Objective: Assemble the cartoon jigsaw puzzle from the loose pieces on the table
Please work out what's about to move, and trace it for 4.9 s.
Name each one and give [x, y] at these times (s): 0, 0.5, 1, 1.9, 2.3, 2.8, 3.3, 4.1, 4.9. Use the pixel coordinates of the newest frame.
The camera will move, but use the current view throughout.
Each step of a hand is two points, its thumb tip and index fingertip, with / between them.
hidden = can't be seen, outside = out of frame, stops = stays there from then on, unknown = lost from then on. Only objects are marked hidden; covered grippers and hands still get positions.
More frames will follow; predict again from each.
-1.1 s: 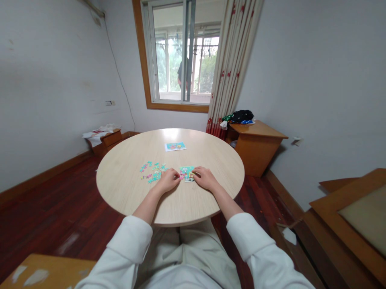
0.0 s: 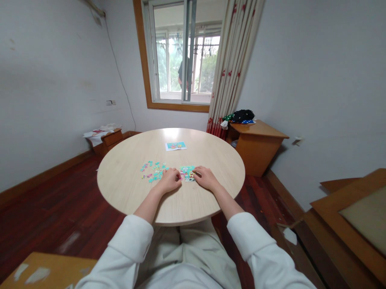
left hand: [179, 180]/[180, 180] [180, 179]/[179, 180] [180, 179]/[180, 179] [178, 174]/[178, 174] stops

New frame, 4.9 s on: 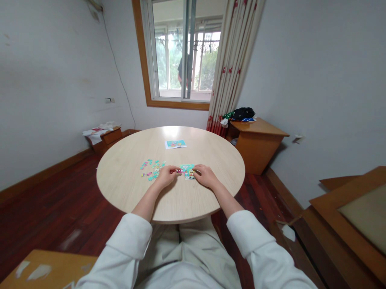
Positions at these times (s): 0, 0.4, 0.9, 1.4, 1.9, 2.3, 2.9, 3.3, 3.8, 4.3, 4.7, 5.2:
pink puzzle piece: [179, 171] [179, 171] [177, 168] [177, 167] [173, 164] [166, 162] stops
left hand: [175, 173]/[180, 170] [176, 173]/[181, 171] [177, 169]/[179, 167] [177, 168]/[178, 167] [173, 166]/[174, 163] [165, 164]/[167, 161] [165, 161]/[163, 160] stops

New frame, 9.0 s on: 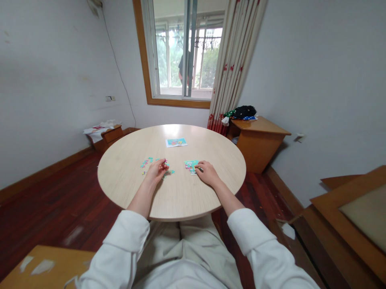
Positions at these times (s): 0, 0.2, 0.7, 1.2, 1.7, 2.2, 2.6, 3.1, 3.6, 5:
pink puzzle piece: [165, 162] [165, 162] [165, 162] [165, 162] [165, 162] [165, 161] [162, 158] [149, 158] [137, 163] hidden
left hand: [167, 158]/[162, 161] [166, 158]/[162, 161] [166, 159]/[162, 161] [167, 159]/[162, 161] [166, 159]/[162, 161] [165, 158]/[162, 160] [161, 157]/[159, 160] [148, 157]/[147, 159] [138, 163]/[135, 162] unknown
right hand: [196, 169]/[194, 169] [199, 169]/[195, 168] [201, 168]/[197, 167] stops

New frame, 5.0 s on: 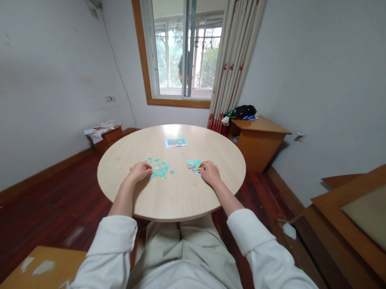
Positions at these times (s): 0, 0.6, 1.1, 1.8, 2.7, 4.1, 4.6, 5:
pink patterned puzzle piece: hidden [150, 170] [151, 171] [157, 168] [183, 168] stops

